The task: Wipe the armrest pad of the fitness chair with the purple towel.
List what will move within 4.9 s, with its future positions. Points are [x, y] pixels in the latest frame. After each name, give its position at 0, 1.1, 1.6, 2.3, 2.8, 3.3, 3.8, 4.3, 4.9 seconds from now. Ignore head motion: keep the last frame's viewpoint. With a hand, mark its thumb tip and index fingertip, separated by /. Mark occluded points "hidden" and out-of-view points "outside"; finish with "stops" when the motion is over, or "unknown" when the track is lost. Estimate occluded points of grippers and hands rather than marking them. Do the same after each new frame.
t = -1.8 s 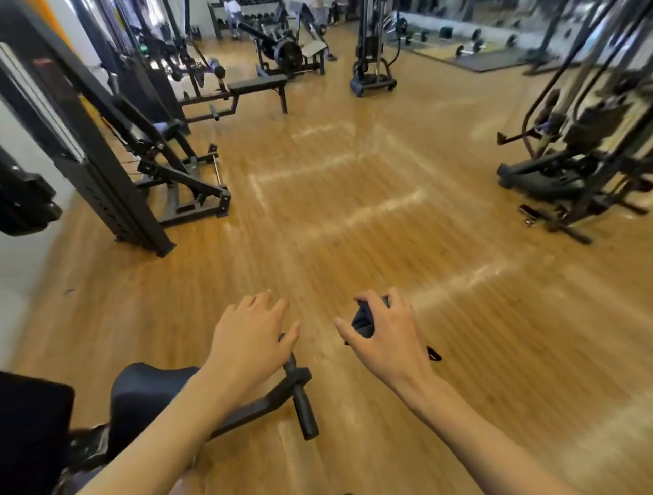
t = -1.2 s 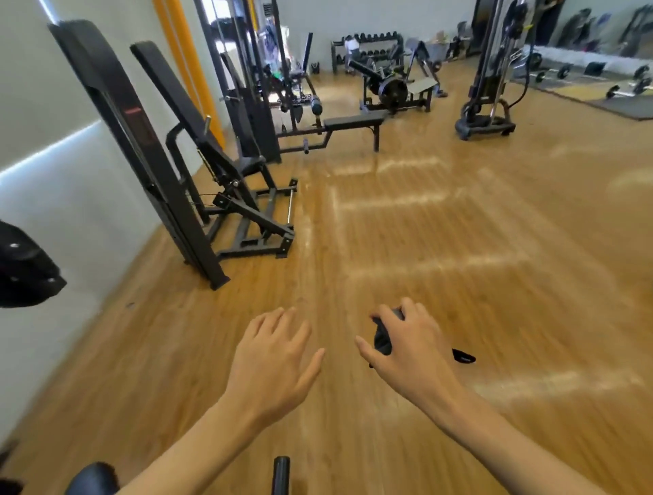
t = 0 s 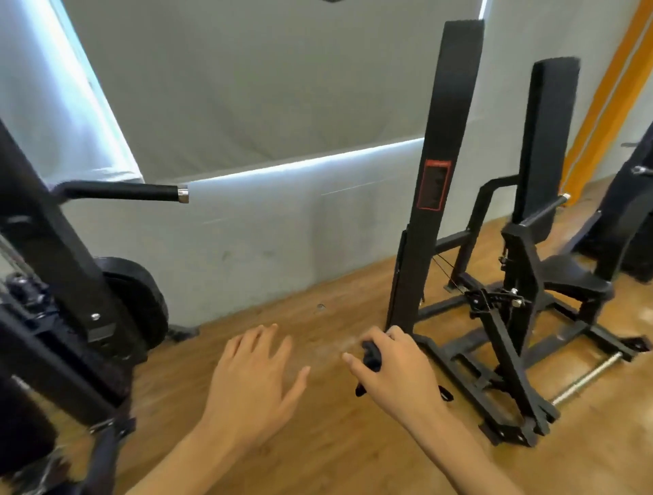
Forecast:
dark grey and purple towel: [375, 359] [213, 210] [150, 226] [95, 239] [92, 253] [97, 256] [75, 262] [60, 285] [49, 273]
left hand: [303, 366]/[281, 355] [200, 225]/[184, 239] [149, 237]/[138, 258] [135, 200]/[113, 204] [111, 189]/[79, 193] [108, 193]/[75, 194] [97, 191]/[69, 199] [99, 191]/[73, 201] [99, 191]/[76, 200]
right hand: [341, 351]/[358, 343] [200, 214]/[197, 214] [148, 230]/[139, 236] [79, 231]/[73, 241] [76, 244]/[59, 255] [82, 252]/[51, 253] [67, 258]/[41, 264] [58, 285]/[37, 285] [45, 265]/[13, 276]

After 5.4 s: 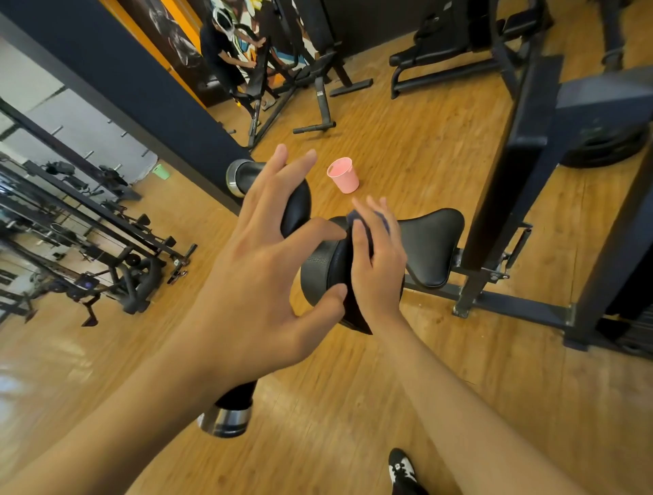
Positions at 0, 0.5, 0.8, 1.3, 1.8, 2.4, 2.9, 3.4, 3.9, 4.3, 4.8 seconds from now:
dark grey and purple towel: [367, 233] [374, 242] [372, 240] [368, 242] [374, 242] [401, 301] [392, 265] [344, 223] [343, 250] [334, 256] [348, 257]
left hand: [348, 286]/[350, 245] [336, 296]/[340, 258] [330, 297]/[336, 262] [330, 294]/[337, 222] [334, 267]/[297, 157] [331, 269]/[296, 164] [324, 268]/[298, 169] [321, 282]/[290, 173] [324, 282]/[295, 175] [328, 275]/[305, 170] [334, 265]/[320, 160]
right hand: [361, 221]/[358, 200] [369, 249]/[362, 226] [376, 240]/[367, 222] [368, 241]/[360, 219] [370, 250]/[370, 223] [398, 297]/[399, 278] [391, 262]/[391, 239] [339, 218]/[337, 191] [327, 247]/[330, 221] [318, 258]/[316, 230] [329, 259]/[332, 230]

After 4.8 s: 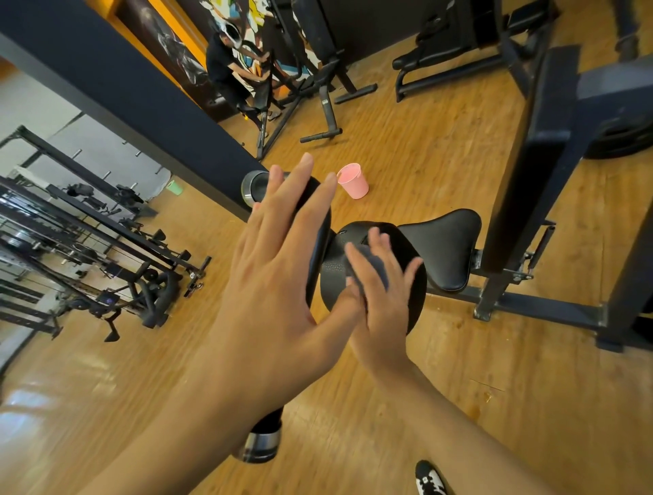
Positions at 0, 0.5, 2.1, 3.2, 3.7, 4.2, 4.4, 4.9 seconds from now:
dark grey and purple towel: [367, 267] [406, 275] [353, 288] [422, 260] [396, 259] [364, 257] [372, 231] [387, 228]
left hand: [357, 282]/[336, 170] [355, 283]/[335, 172] [349, 291]/[334, 192] [361, 277]/[354, 176] [376, 267]/[338, 162] [365, 264]/[346, 167] [366, 266]/[350, 161] [367, 269]/[356, 167]
right hand: [347, 270]/[349, 241] [398, 276]/[407, 247] [336, 289]/[332, 260] [420, 259]/[431, 232] unknown

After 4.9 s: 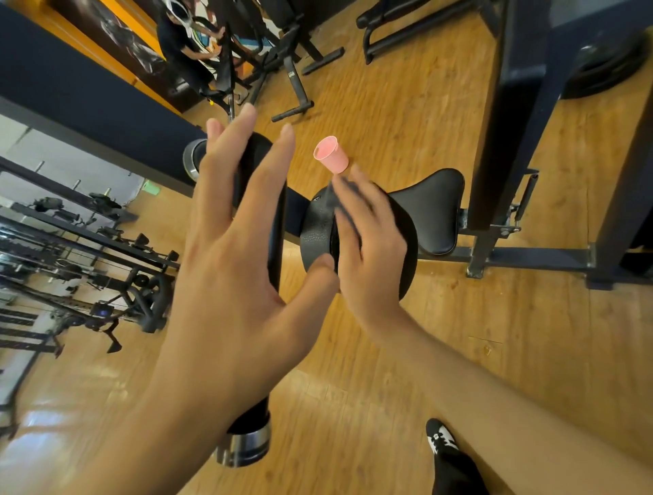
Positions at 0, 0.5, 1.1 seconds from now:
dark grey and purple towel: [352, 202] [335, 246] [409, 237]
left hand: [321, 254]/[290, 135] [321, 260]/[291, 145] [312, 271]/[287, 161]
right hand: [346, 210]/[346, 180] [328, 262]/[329, 229] [408, 236]/[412, 213]

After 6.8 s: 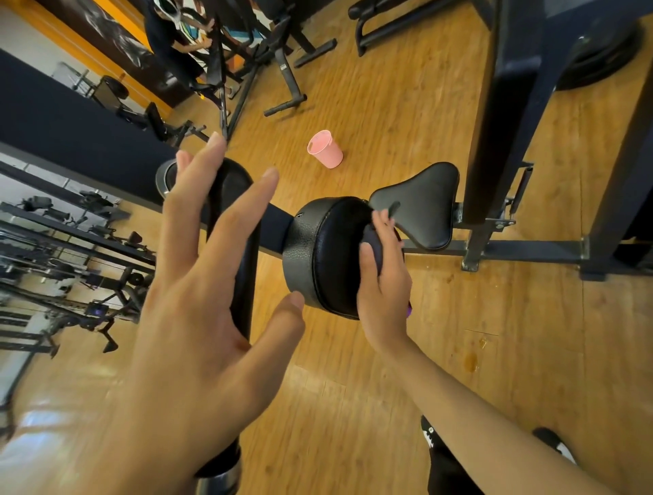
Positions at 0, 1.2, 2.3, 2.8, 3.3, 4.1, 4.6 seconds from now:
dark grey and purple towel: [375, 249] [376, 201] [404, 291] [391, 259] [364, 249] [301, 301] [371, 264]
left hand: [295, 271]/[275, 160] [309, 282]/[288, 173] [318, 269]/[302, 174] [319, 264]/[310, 172] [315, 265]/[305, 167] [258, 335]/[254, 230] [273, 321]/[201, 178]
right hand: [367, 240]/[376, 209] [376, 210]/[363, 184] [402, 283]/[411, 257] [378, 251]/[383, 216] [334, 241]/[340, 193] [292, 311]/[295, 265] [357, 276]/[351, 220]

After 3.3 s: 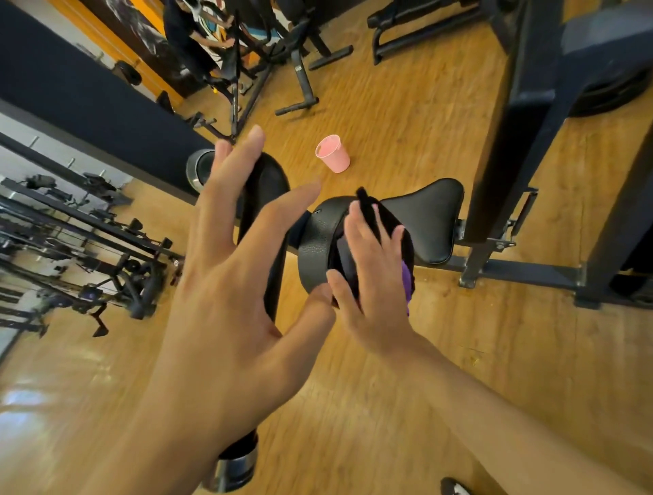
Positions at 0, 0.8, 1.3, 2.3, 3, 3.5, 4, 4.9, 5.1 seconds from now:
dark grey and purple towel: [369, 263] [304, 309] [376, 279] [303, 244] [304, 275] [287, 292] [290, 295] [330, 271] [325, 270]
left hand: [327, 282]/[325, 186] [268, 345]/[271, 242] [282, 332]/[226, 189] [287, 244]/[274, 227] [269, 250]/[269, 236] [262, 258]/[265, 245] [261, 258]/[261, 252] [278, 270]/[273, 259] [275, 257]/[272, 257]
right hand: [341, 253]/[351, 207] [294, 318]/[302, 274] [361, 289]/[360, 234] [297, 246]/[281, 223] [307, 283]/[277, 277] [287, 293]/[256, 297] [295, 297]/[263, 299] [326, 269]/[302, 256] [320, 263]/[299, 261]

